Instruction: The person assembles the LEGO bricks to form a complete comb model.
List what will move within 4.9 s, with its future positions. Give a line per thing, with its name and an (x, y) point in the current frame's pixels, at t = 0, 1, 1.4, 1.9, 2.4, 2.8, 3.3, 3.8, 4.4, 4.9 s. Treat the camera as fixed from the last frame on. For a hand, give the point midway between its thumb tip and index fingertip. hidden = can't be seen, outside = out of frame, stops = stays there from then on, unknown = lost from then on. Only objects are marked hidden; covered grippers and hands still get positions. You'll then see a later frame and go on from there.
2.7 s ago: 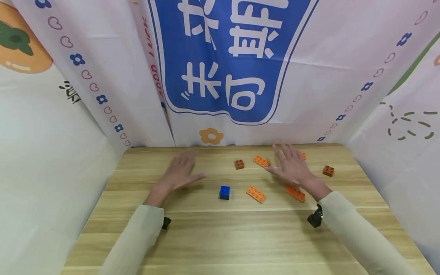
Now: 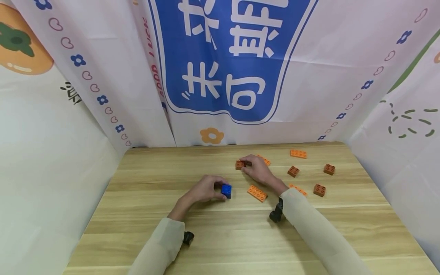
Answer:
brown square LEGO brick: (240, 165) (237, 171) (235, 178) (231, 184) (228, 185) stops
right hand: (234, 163) (232, 172) (229, 179) (225, 185) (222, 186) (222, 186) (222, 185) (221, 185) (221, 185) (232, 182)

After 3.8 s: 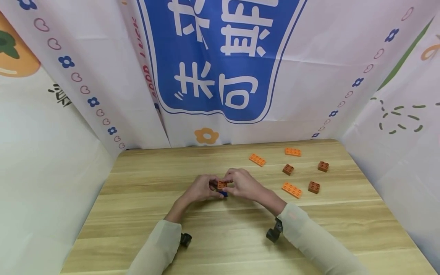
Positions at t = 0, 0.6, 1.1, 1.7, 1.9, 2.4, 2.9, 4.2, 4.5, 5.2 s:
flat orange LEGO plate: (252, 192) (252, 192) (252, 192) (252, 192) (251, 190) (252, 191) (251, 191) (233, 184) (231, 184) (227, 183)
right hand: (216, 185) (216, 186) (227, 182) (238, 186) (240, 188) (241, 191) (240, 190) (223, 184) (220, 184) (216, 184)

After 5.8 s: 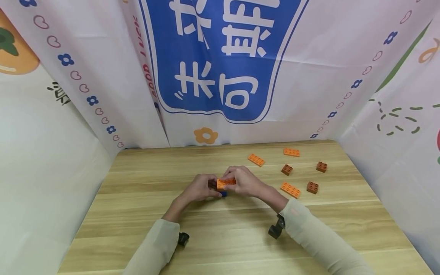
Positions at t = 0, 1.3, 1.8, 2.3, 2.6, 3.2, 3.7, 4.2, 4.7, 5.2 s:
right hand: (216, 184) (220, 182) (234, 177) (248, 175) (256, 174) (271, 170) (279, 170) stops

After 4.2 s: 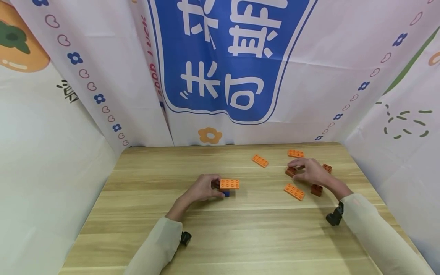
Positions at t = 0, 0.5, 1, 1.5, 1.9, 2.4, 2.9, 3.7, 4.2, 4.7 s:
brown square LEGO brick: (291, 172) (290, 172) (289, 173) (287, 172) (283, 172) (276, 173) (268, 175) (251, 179) (239, 179) (230, 179)
right hand: (284, 171) (283, 173) (282, 173) (280, 171) (275, 172) (268, 174) (259, 176) (242, 180) (231, 181) (222, 181)

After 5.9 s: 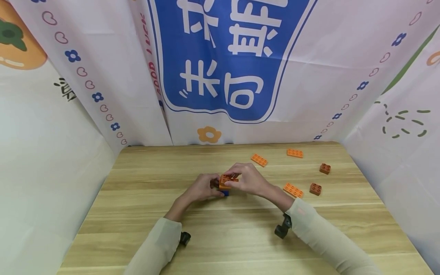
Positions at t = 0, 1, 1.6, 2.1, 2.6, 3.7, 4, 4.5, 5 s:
right hand: (218, 180) (216, 180) (216, 180) (222, 173) (236, 165) (249, 159) (250, 160) stops

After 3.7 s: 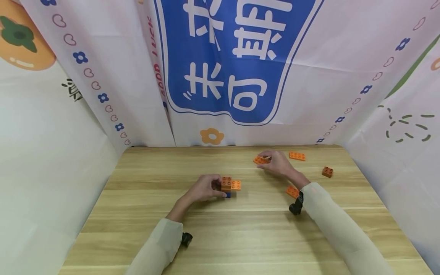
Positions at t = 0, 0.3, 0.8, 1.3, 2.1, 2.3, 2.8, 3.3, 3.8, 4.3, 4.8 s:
flat orange LEGO plate: (262, 161) (262, 162) (262, 162) (263, 164) (258, 165) (256, 165) (249, 169) (242, 174) (235, 178) stops
right hand: (252, 161) (252, 162) (253, 162) (254, 165) (250, 165) (248, 165) (240, 170) (233, 176) (226, 181) (224, 181) (222, 180)

